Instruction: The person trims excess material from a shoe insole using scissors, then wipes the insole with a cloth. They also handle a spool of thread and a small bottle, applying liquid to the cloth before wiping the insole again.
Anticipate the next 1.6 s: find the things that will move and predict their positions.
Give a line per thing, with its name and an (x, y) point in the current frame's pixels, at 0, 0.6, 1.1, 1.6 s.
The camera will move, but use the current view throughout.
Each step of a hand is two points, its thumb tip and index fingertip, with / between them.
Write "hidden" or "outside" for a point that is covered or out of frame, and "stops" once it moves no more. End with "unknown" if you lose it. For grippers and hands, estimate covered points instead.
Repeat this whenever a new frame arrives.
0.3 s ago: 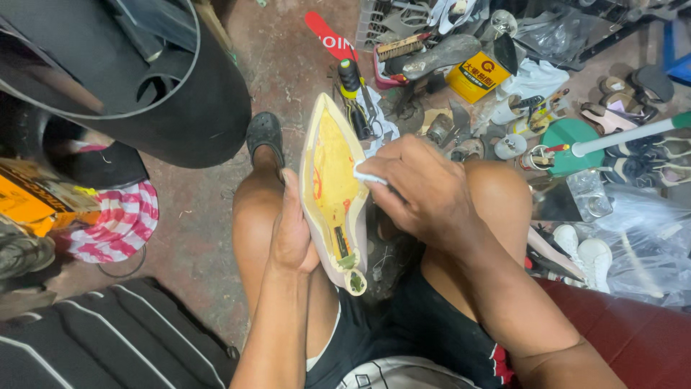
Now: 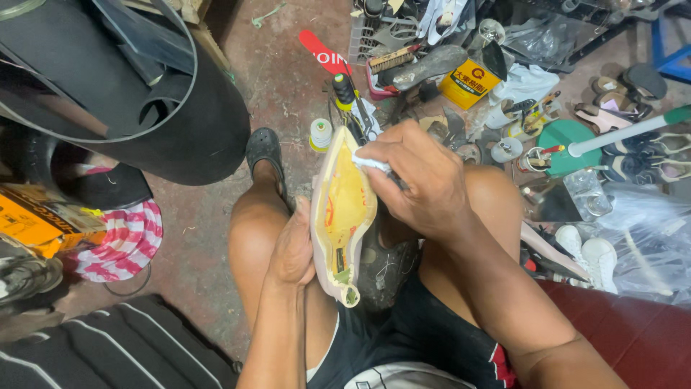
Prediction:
pale pink pointed shoe with yellow underside: (343, 214) (345, 221) (345, 216) (325, 206)
small white cloth: (369, 162) (360, 181) (362, 192) (507, 156)
left hand: (299, 199)/(344, 189) (312, 205)/(350, 199) (308, 204)/(347, 198) (280, 196)/(313, 179)
right hand: (368, 167)/(366, 148) (365, 177)/(360, 162) (364, 197)/(355, 185) (493, 161)/(496, 146)

